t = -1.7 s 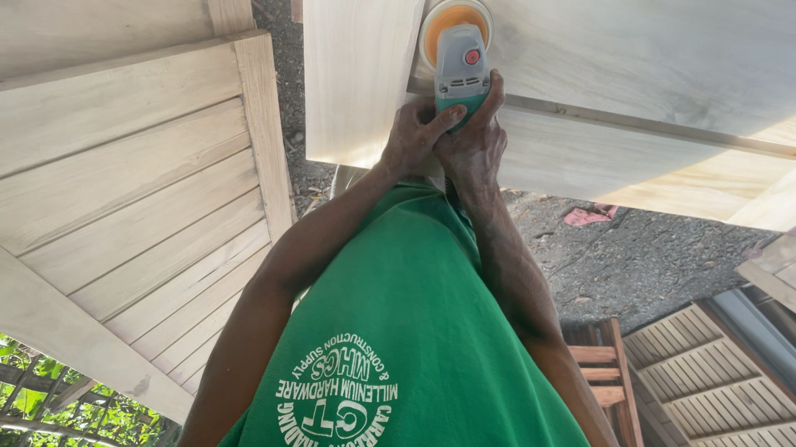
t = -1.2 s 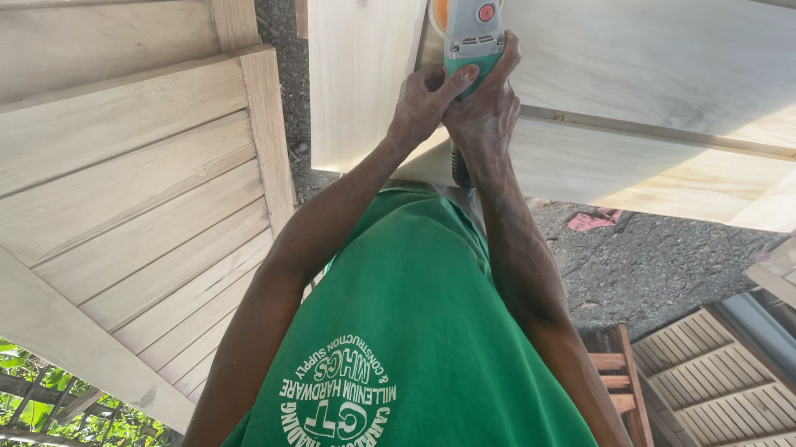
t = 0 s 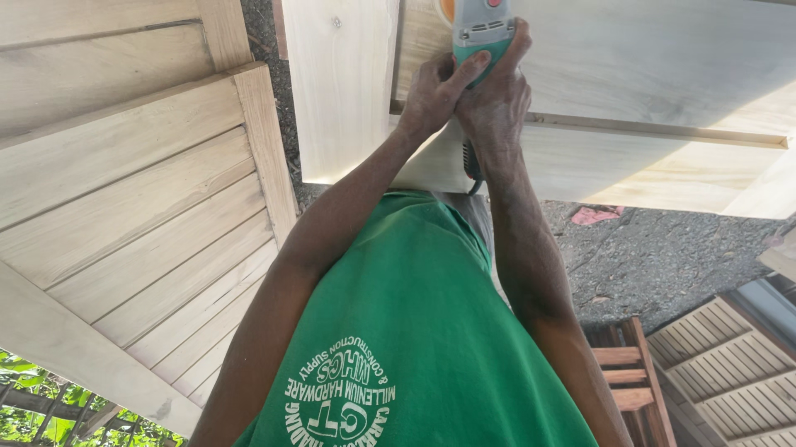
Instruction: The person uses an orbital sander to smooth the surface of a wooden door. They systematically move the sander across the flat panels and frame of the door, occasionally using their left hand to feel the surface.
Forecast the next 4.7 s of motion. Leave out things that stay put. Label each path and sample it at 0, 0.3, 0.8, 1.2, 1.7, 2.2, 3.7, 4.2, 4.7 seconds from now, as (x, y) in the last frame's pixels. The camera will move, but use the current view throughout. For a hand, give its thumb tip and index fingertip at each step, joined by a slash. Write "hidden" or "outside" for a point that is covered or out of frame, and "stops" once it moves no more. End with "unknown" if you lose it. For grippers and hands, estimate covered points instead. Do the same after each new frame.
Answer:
teal and gray power sander with orange disc: (483, 43) (509, 47) (535, 50) (574, 47) outside outside (461, 60) (618, 70) (753, 87)
left hand: (481, 60)/(479, 68) (504, 64)/(494, 72) (534, 67)/(521, 75) (571, 69)/(548, 75) (450, 19)/(451, 22) (470, 15)/(464, 24) (455, 83)/(462, 77) (617, 84)/(588, 90) (748, 109)/(696, 106)
right hand: (459, 56)/(520, 21) (481, 59)/(547, 31) (510, 59)/(572, 32) (537, 61)/(610, 40) (434, 30)/outside (451, 22)/outside (462, 80)/(511, 41) (597, 82)/(662, 61) (707, 98)/(784, 91)

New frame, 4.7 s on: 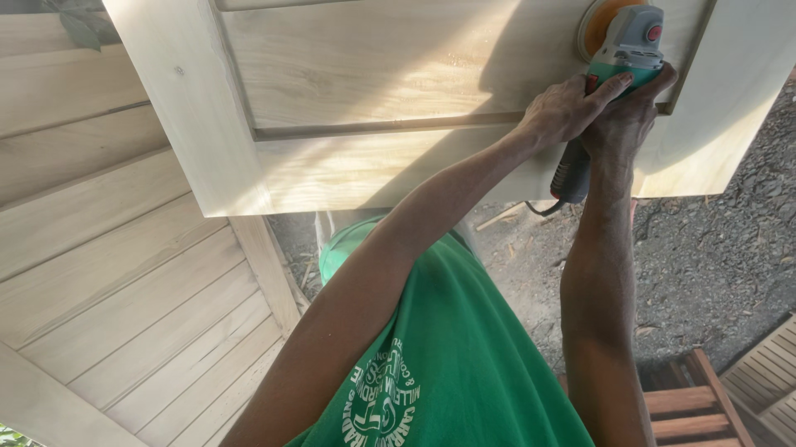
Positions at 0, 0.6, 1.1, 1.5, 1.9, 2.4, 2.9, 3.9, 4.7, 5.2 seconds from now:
teal and gray power sander with orange disc: (626, 67) (407, 78) (539, 54) (600, 56) (430, 63) (347, 85) (499, 70) (434, 124) (390, 117) (349, 138)
left hand: (621, 85)/(593, 97) (403, 89)/(418, 92) (533, 66)/(525, 86) (588, 72)/(570, 84) (421, 74)/(435, 82) (340, 100)/(373, 102) (491, 83)/(490, 98) (429, 139)/(437, 140) (381, 129)/(396, 141) (345, 151)/(364, 156)
right hand: (589, 85)/(652, 64) (407, 97)/(443, 52) (518, 74)/(570, 42) (564, 75)/(623, 50) (421, 86)/(460, 41) (364, 104)/(376, 57) (476, 88)/(523, 60) (424, 138)/(462, 102) (380, 134)/(414, 92) (354, 154)/(367, 109)

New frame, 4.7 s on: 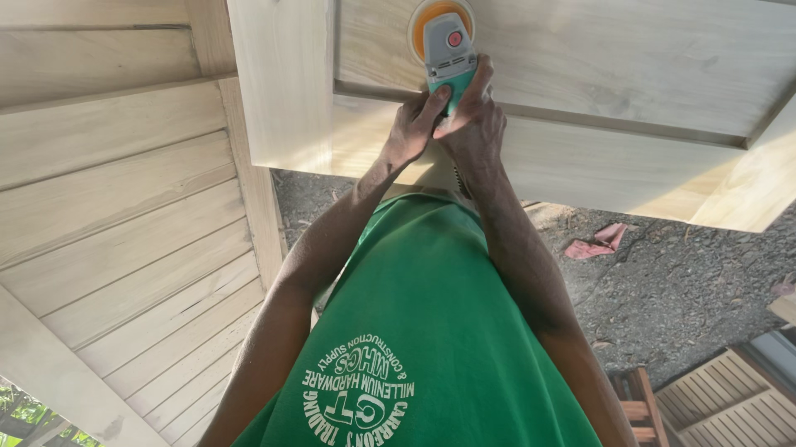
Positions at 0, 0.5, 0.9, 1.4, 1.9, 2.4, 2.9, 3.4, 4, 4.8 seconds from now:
teal and gray power sander with orange disc: (451, 78) (399, 95) (377, 79) (470, 98) (606, 133) (683, 142) (707, 121) (642, 85) (717, 78) (636, 27)
left hand: (442, 89)/(449, 108) (394, 109)/(408, 120) (370, 94)/(394, 110) (466, 114)/(470, 123) (605, 145)/(589, 150) (680, 153)/(642, 162) (707, 132)/(665, 142) (639, 98)/(620, 108) (722, 87)/(675, 106) (616, 42)/(598, 74)
right hand: (435, 97)/(484, 54) (401, 115)/(430, 65) (384, 119)/(414, 54) (459, 122)/(508, 84) (582, 139)/(639, 121) (661, 145)/(719, 135) (684, 123)/(744, 115) (621, 102)/(690, 76) (685, 88)/(762, 70) (629, 49)/(702, 15)

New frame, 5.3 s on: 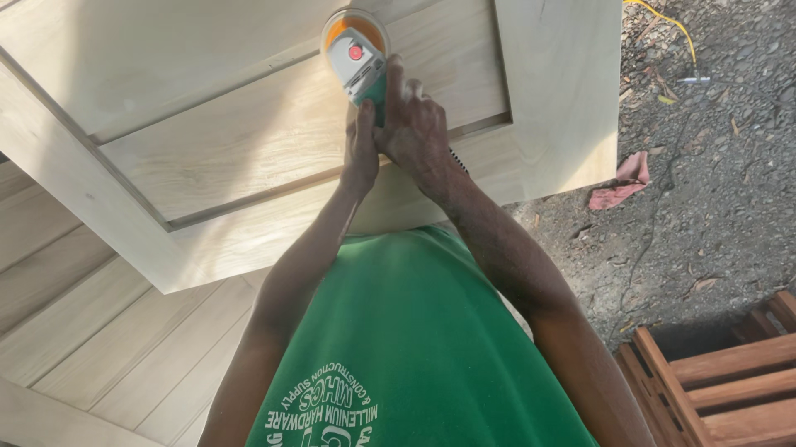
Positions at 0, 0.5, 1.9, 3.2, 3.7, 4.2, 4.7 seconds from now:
teal and gray power sander with orange disc: (367, 87) (474, 72) (445, 164) (443, 117) (336, 152) (249, 189) (365, 131)
left hand: (364, 102)/(390, 121) (461, 85)/(467, 107) (337, 147)/(285, 119) (219, 167)/(171, 169) (326, 186)/(342, 175) (254, 207)/(279, 194) (365, 154)/(382, 148)
right hand: (370, 110)/(398, 60) (451, 90)/(499, 55) (441, 186)/(469, 143) (434, 140)/(461, 105) (331, 173)/(348, 137) (268, 197)/(261, 163) (356, 142)/(377, 117)

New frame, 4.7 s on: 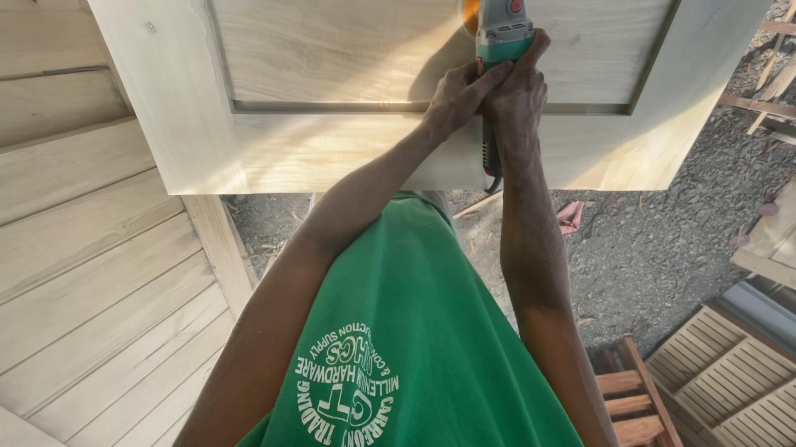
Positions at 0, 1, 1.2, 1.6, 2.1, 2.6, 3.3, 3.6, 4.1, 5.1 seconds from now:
teal and gray power sander with orange disc: (504, 46) (490, 7) (564, 6) (459, 7) (539, 27) (636, 56) (514, 108) (447, 115) (349, 109) (389, 113)
left hand: (503, 68)/(498, 77) (359, 15)/outside (369, 17)/outside (390, 22)/outside (337, 10)/outside (452, 54)/outside (515, 133)/(509, 124) (451, 137)/(452, 128) (356, 130)/(364, 125) (397, 133)/(402, 120)
right hand: (482, 56)/(529, 34) (469, 38)/outside (536, 26)/outside (444, 40)/outside (511, 55)/(563, 23) (599, 86)/(661, 56) (491, 123)/(540, 99) (431, 133)/(471, 100) (345, 136)/(367, 89) (384, 127)/(413, 90)

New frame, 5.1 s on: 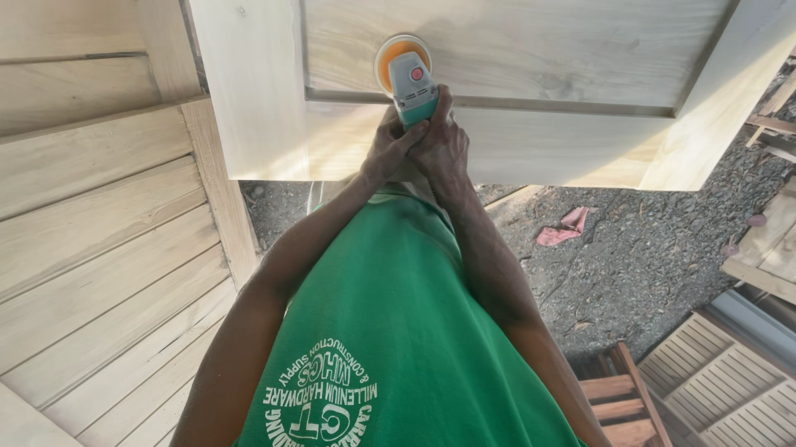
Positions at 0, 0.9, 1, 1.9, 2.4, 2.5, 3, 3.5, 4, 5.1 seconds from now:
teal and gray power sander with orange disc: (417, 106) (638, 85) (644, 71) (642, 88) (672, 86) (663, 86) (671, 79) outside outside outside
left hand: (424, 125)/(427, 114) (389, 19)/outside outside outside (376, 3)/outside (376, 4)/outside outside outside outside outside
right hand: (411, 119)/(444, 82) (604, 109)/(661, 81) (605, 99)/(662, 72) (613, 108)/(671, 82) (637, 106)/(698, 82) (632, 106)/(692, 81) (631, 101)/(690, 78) outside outside outside

